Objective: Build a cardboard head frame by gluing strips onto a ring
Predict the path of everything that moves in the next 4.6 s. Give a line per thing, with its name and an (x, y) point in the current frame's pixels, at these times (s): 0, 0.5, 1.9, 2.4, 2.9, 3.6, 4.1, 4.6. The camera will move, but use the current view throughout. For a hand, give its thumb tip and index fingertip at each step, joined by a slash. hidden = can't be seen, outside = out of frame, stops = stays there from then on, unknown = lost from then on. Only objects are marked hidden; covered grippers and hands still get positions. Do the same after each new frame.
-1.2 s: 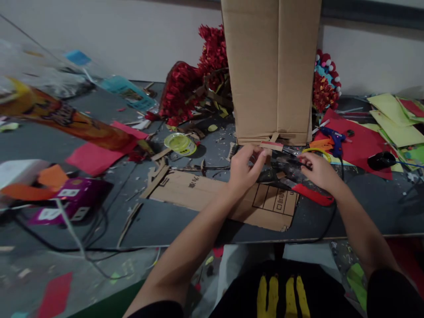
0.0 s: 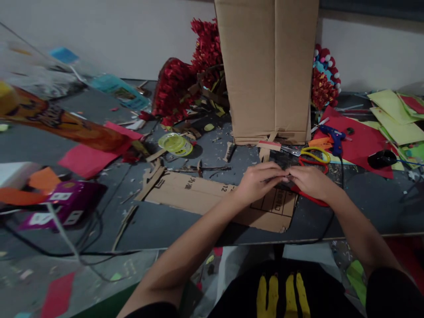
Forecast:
thin dark stick: (286, 176) (284, 176) (281, 176) (283, 175) (279, 182) (287, 173) (286, 172) (283, 173)
left hand: (285, 178)/(289, 177) (284, 177)/(285, 174) (282, 173)/(283, 176) (287, 179)/(286, 177) (286, 191)/(277, 187) (284, 182)/(280, 182) (283, 175)/(286, 173) (282, 173)/(282, 174)
right hand: (291, 176)/(286, 179) (281, 179)/(281, 187) (284, 178)/(287, 184) (286, 178)/(290, 186) (281, 184)/(282, 187) (295, 174)/(283, 171) (289, 173)/(283, 175) (288, 176)/(285, 177)

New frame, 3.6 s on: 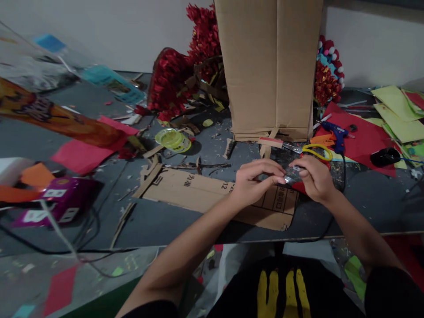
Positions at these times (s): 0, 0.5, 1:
left hand: (286, 180)/(283, 180) (285, 173)/(288, 171) (284, 171)/(284, 172)
right hand: (299, 173)/(286, 168) (291, 171)/(285, 172) (290, 173)/(287, 174)

